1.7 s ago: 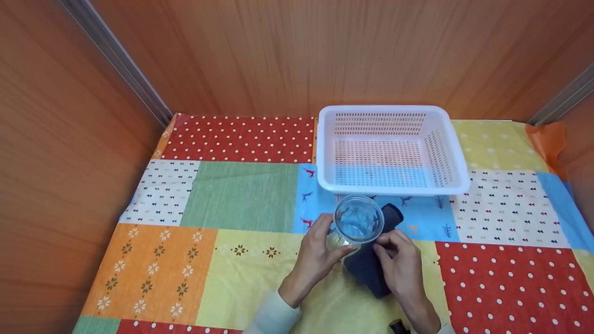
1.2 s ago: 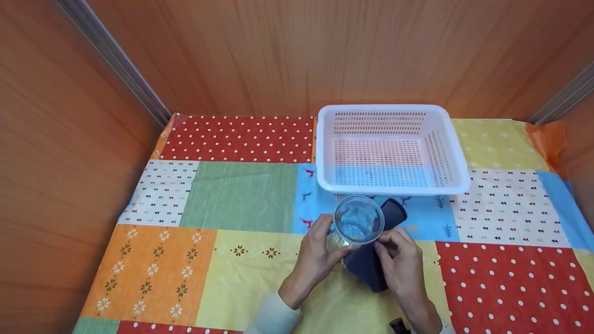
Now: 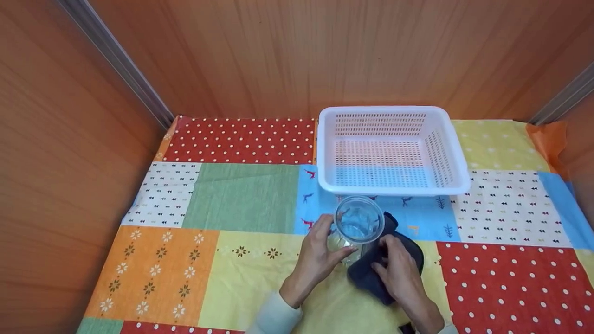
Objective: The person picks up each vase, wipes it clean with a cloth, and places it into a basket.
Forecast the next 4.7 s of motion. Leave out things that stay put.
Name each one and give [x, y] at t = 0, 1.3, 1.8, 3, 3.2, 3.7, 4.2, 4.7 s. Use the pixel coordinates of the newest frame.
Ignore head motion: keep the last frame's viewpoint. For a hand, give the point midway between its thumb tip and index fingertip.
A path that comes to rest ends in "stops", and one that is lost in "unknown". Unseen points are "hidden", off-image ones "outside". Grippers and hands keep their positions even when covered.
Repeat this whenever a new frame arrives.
clear glass vase: [355, 228] [355, 228] [355, 228] [356, 229] [355, 228] [353, 230] [334, 224] [311, 195]
dark gray cloth with pink underside: [381, 261] hidden [406, 296] [393, 305] [392, 305] [395, 296] stops
left hand: [347, 233] [351, 232] [347, 229] [351, 228] [350, 227] [351, 229] [333, 221] [308, 193]

